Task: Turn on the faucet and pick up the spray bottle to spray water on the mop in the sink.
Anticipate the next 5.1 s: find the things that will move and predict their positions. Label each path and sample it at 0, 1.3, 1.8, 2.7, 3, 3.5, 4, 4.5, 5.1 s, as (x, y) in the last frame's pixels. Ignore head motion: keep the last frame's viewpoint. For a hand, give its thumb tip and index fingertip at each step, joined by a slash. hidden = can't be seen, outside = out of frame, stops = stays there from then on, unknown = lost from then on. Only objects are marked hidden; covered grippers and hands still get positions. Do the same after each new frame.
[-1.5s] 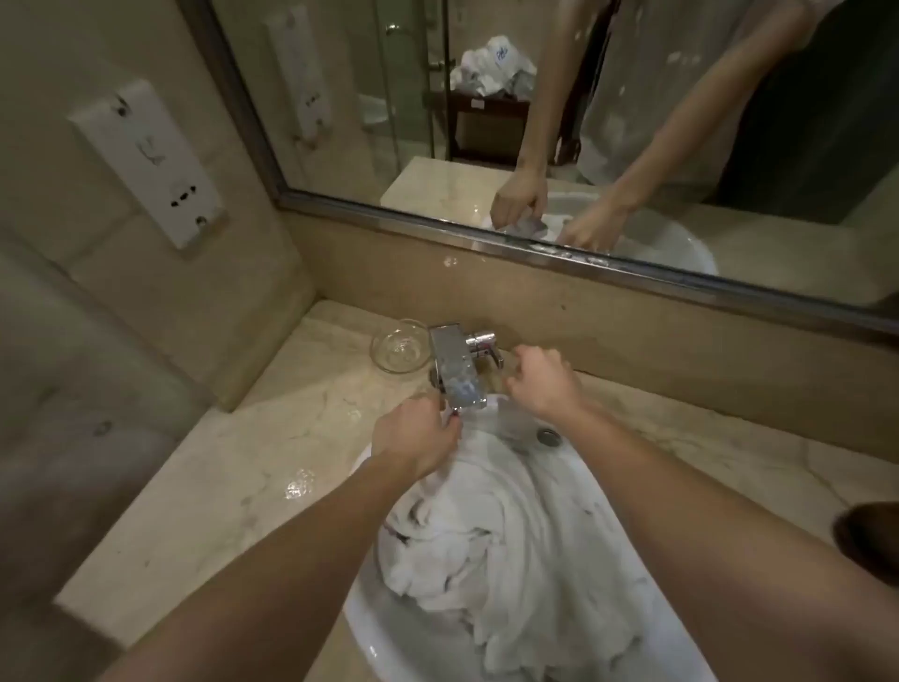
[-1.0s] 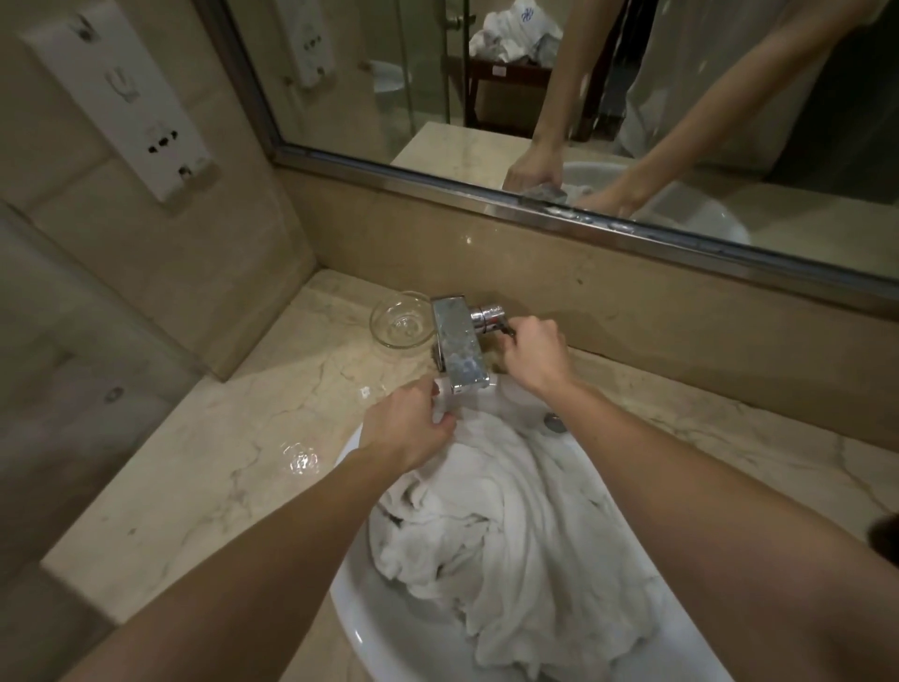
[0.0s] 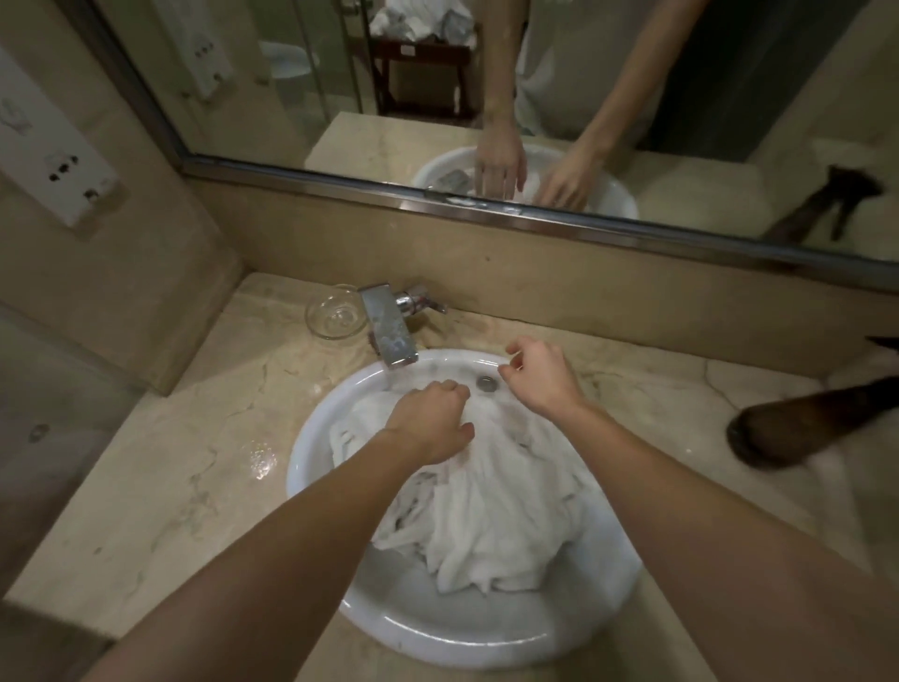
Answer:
white mop cloth: (485, 499) (485, 499) (485, 499) (485, 499) (485, 499) (485, 499) (465, 471) (449, 450) (468, 466)
brown spray bottle with black trigger: (812, 422) (855, 409) (779, 441) (557, 654) (547, 666) outside outside outside outside
left hand: (474, 417)/(465, 391) (697, 388)/(681, 364) (611, 387)/(598, 365) (397, 490)/(393, 463) (395, 503)/(389, 478) (397, 515)/(391, 481) (424, 534)/(421, 478) (500, 565)/(473, 448) (479, 509)/(490, 453)
right hand: (505, 364)/(509, 350) (826, 392)/(873, 399) (717, 416)/(750, 338) (507, 550)/(495, 533) (487, 572)/(470, 550) (513, 606)/(505, 598) (553, 602)/(534, 579) (608, 581)/(591, 565) (616, 589)/(602, 572)

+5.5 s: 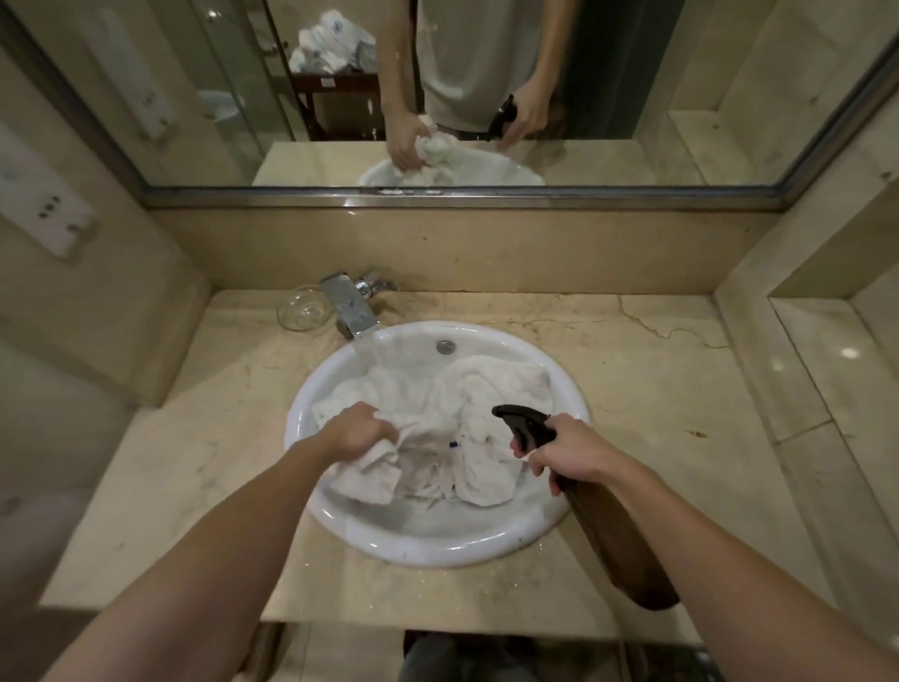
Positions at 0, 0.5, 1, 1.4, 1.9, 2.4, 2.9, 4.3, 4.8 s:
white mop cloth: (435, 433) (416, 442) (424, 438) (429, 432) (440, 436) (411, 430) (437, 448) (441, 439) (436, 439)
brown spray bottle with black trigger: (600, 516) (580, 494) (591, 509) (591, 527) (596, 524) (560, 440) (573, 446) (598, 511) (588, 526)
left hand: (399, 440)/(384, 446) (385, 494)/(370, 491) (395, 500)/(383, 460) (421, 491)/(393, 444) (452, 477)/(457, 405) (461, 439)/(465, 429) (444, 386)/(431, 371) (394, 438)/(400, 422) (400, 452)/(395, 419)
right hand: (537, 470)/(525, 460) (523, 443)/(507, 435) (531, 453)/(520, 445) (493, 455)/(511, 449) (526, 456)/(520, 449) (534, 385)/(514, 352) (527, 391)/(509, 379) (525, 450)/(523, 447) (509, 472)/(496, 470)

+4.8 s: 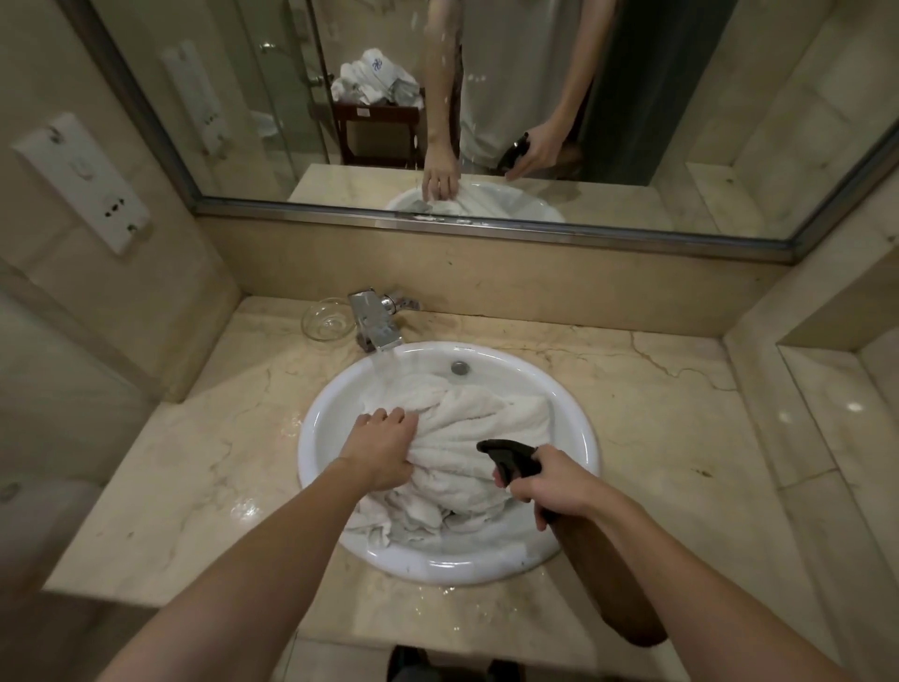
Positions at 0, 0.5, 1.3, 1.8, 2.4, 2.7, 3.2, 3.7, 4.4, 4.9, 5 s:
white mop cloth: (442, 457) (441, 443) (437, 441) (452, 450) (410, 455) (435, 462) (454, 473) (428, 462) (387, 443) (441, 471) (434, 470)
brown spray bottle with black trigger: (593, 551) (623, 550) (603, 544) (611, 553) (576, 542) (596, 525) (568, 485) (543, 501) (531, 495) (590, 518) (584, 520)
left hand: (410, 465)/(408, 433) (477, 464)/(488, 429) (500, 459)/(506, 424) (435, 459)/(447, 438) (338, 456)/(339, 434) (426, 399)/(409, 376) (459, 422)/(438, 437) (437, 441)/(382, 447) (371, 388)/(346, 394) (414, 416)/(426, 416) (409, 418)/(411, 418)
right hand: (518, 492)/(504, 490) (558, 473)/(551, 468) (537, 490)/(533, 487) (552, 472)/(550, 469) (512, 476)/(506, 469) (531, 459)/(533, 457) (496, 430)/(487, 428) (469, 451)/(460, 445) (466, 441)/(453, 438) (520, 465)/(519, 462) (513, 473)/(501, 470)

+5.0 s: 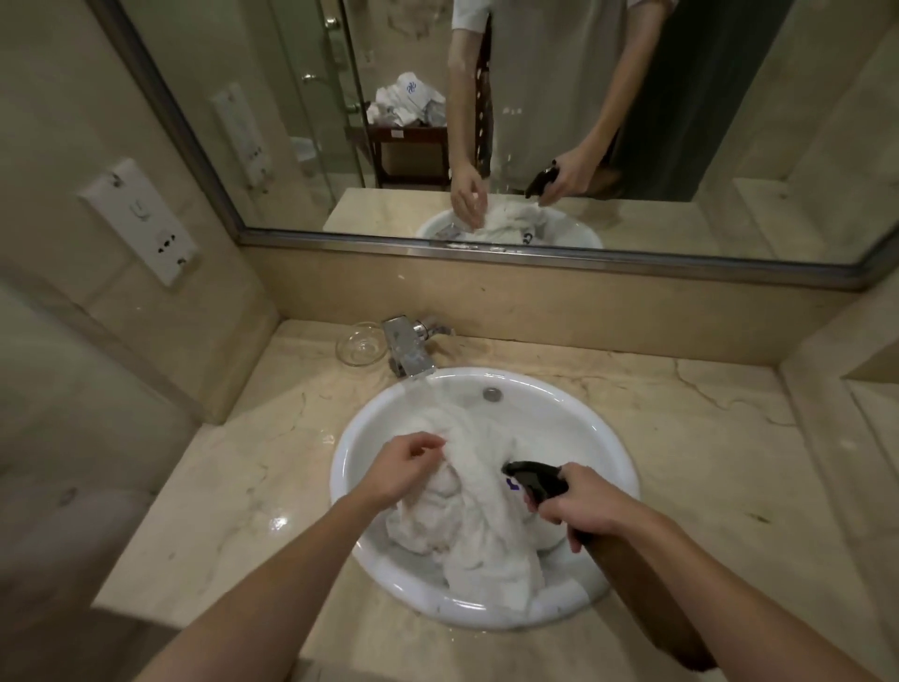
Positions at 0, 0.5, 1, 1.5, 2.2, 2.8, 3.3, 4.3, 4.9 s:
white mop cloth: (466, 506) (470, 518) (466, 502) (455, 476) (460, 490) (471, 489) (443, 472) (454, 485) (462, 483)
brown spray bottle with black trigger: (628, 574) (584, 574) (613, 579) (577, 546) (600, 580) (591, 571) (568, 573) (570, 551) (585, 499)
left hand: (441, 451)/(444, 450) (477, 473)/(483, 436) (438, 449)/(425, 472) (419, 394)/(398, 409) (423, 466)/(402, 437) (493, 497)/(444, 457) (420, 417)/(394, 388) (478, 465)/(459, 423) (490, 475)/(469, 425)
right hand: (550, 516)/(536, 512) (515, 524)/(508, 521) (541, 510)/(533, 506) (522, 476)/(507, 468) (533, 522)/(521, 513) (518, 503)/(516, 504) (497, 499)/(490, 494) (504, 480)/(501, 480) (536, 446)/(522, 431)

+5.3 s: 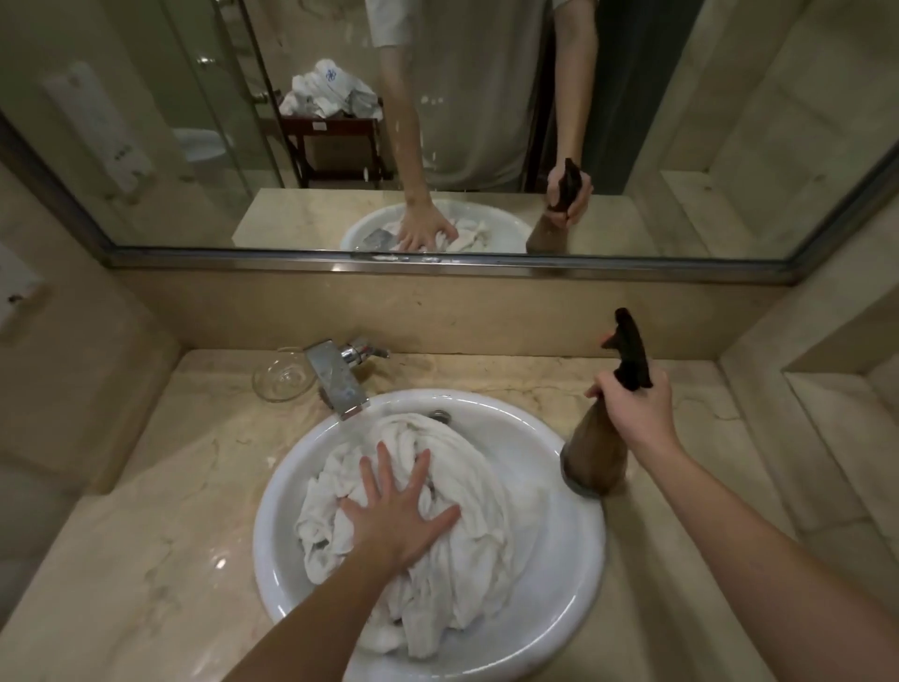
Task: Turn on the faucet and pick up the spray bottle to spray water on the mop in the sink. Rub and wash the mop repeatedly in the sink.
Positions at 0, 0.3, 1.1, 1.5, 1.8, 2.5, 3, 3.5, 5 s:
white mop cloth: (421, 527) (427, 525) (426, 524) (421, 526) (408, 530) (414, 522) (394, 534) (409, 546) (422, 540)
brown spray bottle with black trigger: (608, 422) (616, 389) stops
left hand: (458, 506)/(423, 450) (473, 500)/(434, 445) (473, 497)/(433, 443) (397, 477)/(351, 451) (405, 475)/(360, 445) (408, 457)/(387, 449) (361, 492)/(345, 475) (382, 481)/(362, 434) (397, 468)/(387, 457)
right hand: (604, 380)/(602, 349) (615, 334)/(629, 316) (590, 367)/(626, 354) (470, 485)/(490, 467) (404, 471)/(443, 434) (420, 435)/(441, 441) (355, 414)/(379, 432) (404, 483)/(439, 436) (429, 462)/(449, 452)

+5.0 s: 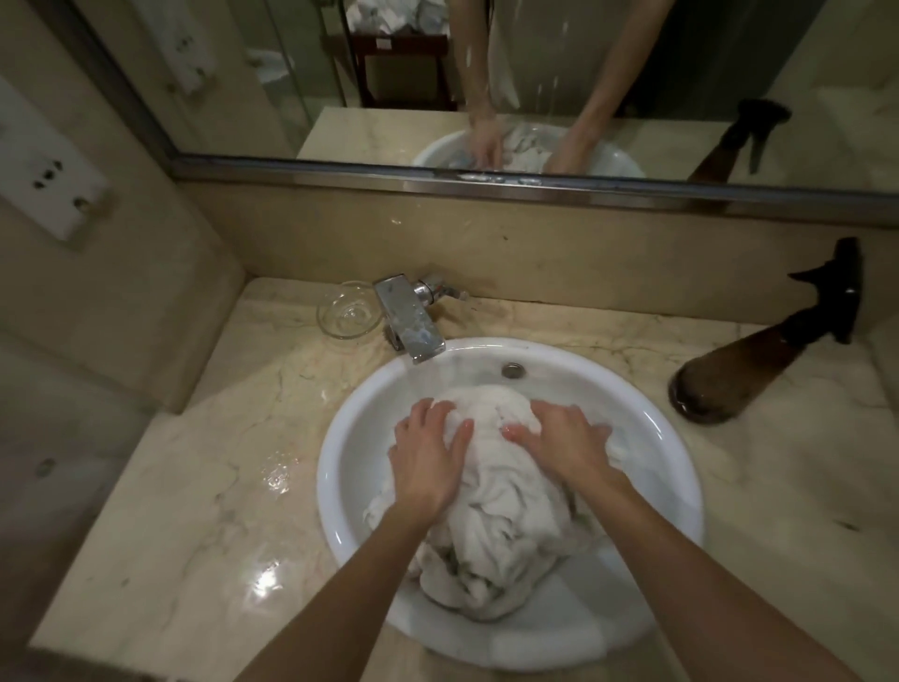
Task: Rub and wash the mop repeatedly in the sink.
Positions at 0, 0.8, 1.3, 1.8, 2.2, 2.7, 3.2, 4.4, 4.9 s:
white mop cloth: (492, 499) (489, 472) (490, 492) (494, 498) (500, 487) (497, 486) (495, 474) (490, 489) (493, 480)
left hand: (469, 421)/(458, 407) (478, 424)/(441, 404) (466, 437)/(425, 436) (461, 464)/(431, 455) (460, 460)/(433, 443) (486, 406)/(461, 377) (488, 394)/(463, 381) (478, 430)/(458, 389) (483, 420)/(461, 396)
right hand: (505, 418)/(524, 408) (494, 407)/(516, 398) (464, 508)/(523, 416) (538, 468)/(512, 446) (560, 463)/(531, 440) (513, 426)/(534, 393) (500, 396)/(516, 381) (497, 424)/(514, 387) (493, 410)/(501, 395)

